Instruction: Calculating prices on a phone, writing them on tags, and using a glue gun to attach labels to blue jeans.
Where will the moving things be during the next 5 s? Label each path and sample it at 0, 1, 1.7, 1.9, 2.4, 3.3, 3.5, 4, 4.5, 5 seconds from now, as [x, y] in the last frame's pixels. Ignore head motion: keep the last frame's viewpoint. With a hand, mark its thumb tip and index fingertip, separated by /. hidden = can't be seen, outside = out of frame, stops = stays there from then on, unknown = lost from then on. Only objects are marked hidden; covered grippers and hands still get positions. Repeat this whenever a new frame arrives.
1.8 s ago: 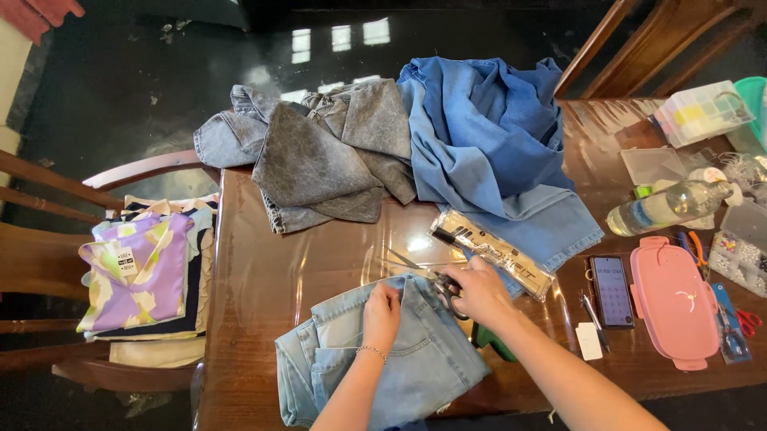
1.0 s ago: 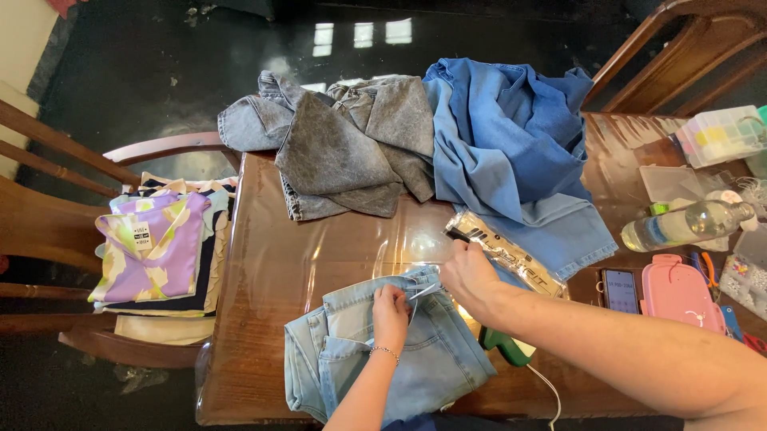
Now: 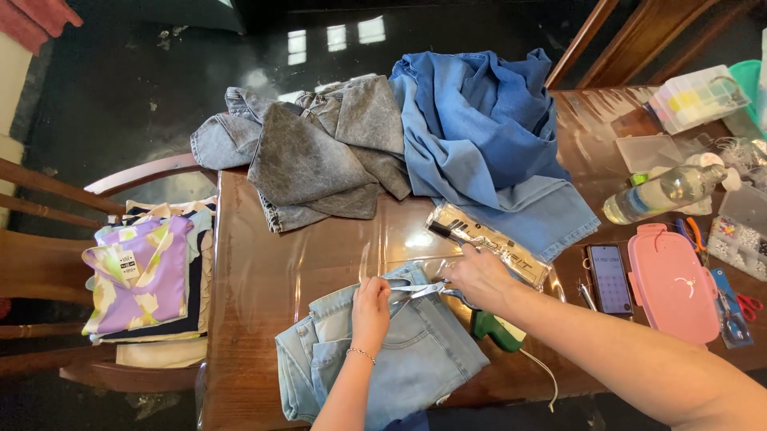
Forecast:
black-handled scissors: [429, 289] [422, 291] [511, 377] [562, 407] [652, 423] [612, 356] [611, 351] [615, 349] [611, 359] [611, 359]
folded light blue jeans: [383, 347] [384, 346] [397, 329] [397, 329] [397, 329] [380, 352] [373, 349] [371, 355] [367, 343] [360, 344]
left hand: [388, 294]/[386, 298] [376, 288]/[381, 292] [485, 280]/[486, 281] [567, 296]/[565, 296] [579, 283]/[596, 285] [462, 400]/[480, 383] [405, 381]/[407, 348] [343, 344]/[334, 315] [334, 345]/[330, 332] [359, 368]/[349, 347]
right hand: [457, 284]/[457, 282] [451, 284]/[446, 286] [521, 402]/[528, 380] outside/[575, 420] [641, 429]/[654, 428] [592, 371]/[618, 369] [593, 360]/[622, 362] [600, 366]/[611, 350] [543, 359]/[553, 339] [501, 316]/[509, 292]

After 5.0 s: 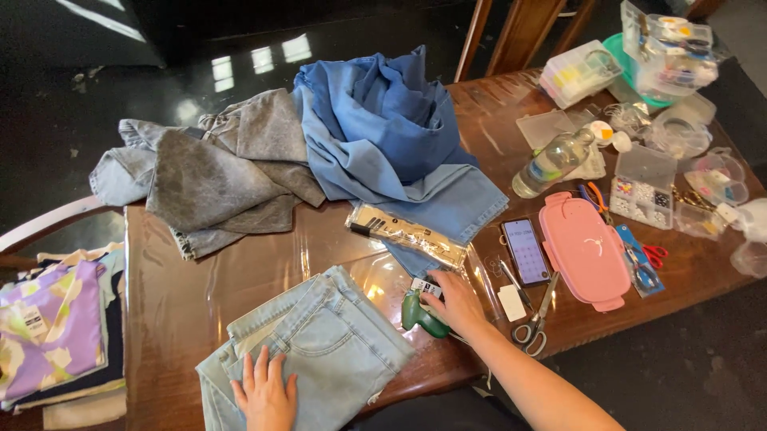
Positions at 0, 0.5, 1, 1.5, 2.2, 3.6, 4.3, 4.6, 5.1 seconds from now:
folded light blue jeans: [303, 353] [305, 361] [308, 361] [321, 357] [300, 365] [319, 358] [319, 363] stops
green tagging gun with tag: [422, 316] [415, 310] [416, 310] [435, 309] [412, 337] [356, 369] [345, 381] [337, 387] [340, 424]
left hand: [295, 375]/[282, 357] [315, 371]/[308, 354] [278, 379]/[269, 362] [238, 381]/[228, 368] [303, 384]/[309, 371] [313, 334]/[289, 317] [304, 350]/[305, 334] [302, 352]/[303, 339] [318, 361]/[314, 338]
right hand: [422, 297]/[429, 272] [414, 331]/[419, 277] [413, 332]/[409, 286] [419, 332]/[424, 288] [387, 348]/[376, 318] [334, 394]/[317, 348] [329, 399]/[310, 355] [322, 404]/[299, 365] outside/[294, 402]

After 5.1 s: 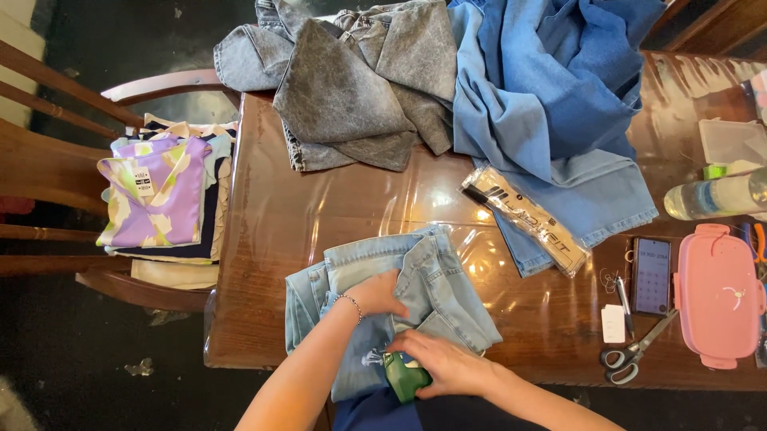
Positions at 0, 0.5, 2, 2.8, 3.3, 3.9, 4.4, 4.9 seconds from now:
folded light blue jeans: [389, 309] [391, 309] [390, 310] [377, 323] [387, 321] stops
green tagging gun with tag: [405, 375] [410, 379] [410, 366] [482, 334] [515, 343] [514, 349] [502, 351] [509, 346]
left hand: [405, 314]/[401, 287] [405, 307]/[407, 295] [359, 311]/[351, 293] [410, 362]/[411, 359] [414, 384]/[436, 363] [398, 372]/[392, 350] [408, 375]/[396, 381] [435, 319]/[401, 267]
right hand: [417, 398]/[390, 352] [423, 401]/[395, 357] [425, 386]/[395, 340] [480, 362]/[470, 297] [512, 360]/[502, 306] [511, 367]/[500, 312] [500, 369]/[487, 312] [507, 365]/[496, 306]

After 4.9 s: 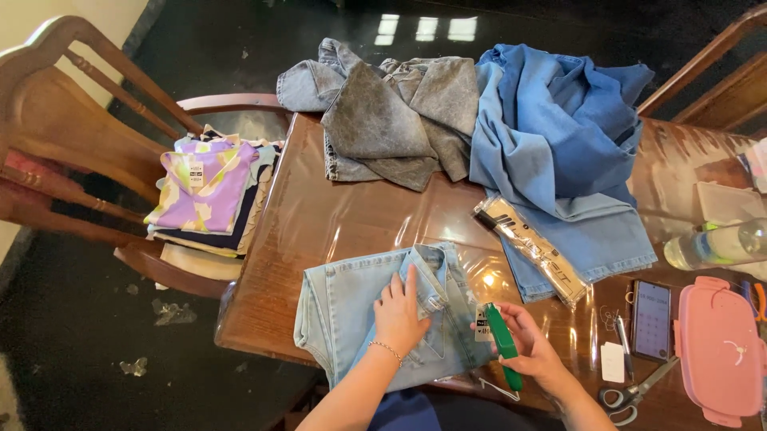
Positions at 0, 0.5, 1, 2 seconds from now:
folded light blue jeans: [389, 314] [392, 319] [397, 320] [392, 293]
green tagging gun with tag: [502, 342] [526, 332] [536, 338] [520, 339]
left hand: [435, 322]/[410, 267] [437, 377]/[455, 354] [376, 310]/[366, 311] [355, 285]/[328, 275]
right hand: [499, 357]/[493, 307] [522, 344]/[518, 297] [533, 353]/[529, 302] [527, 337]/[514, 313]

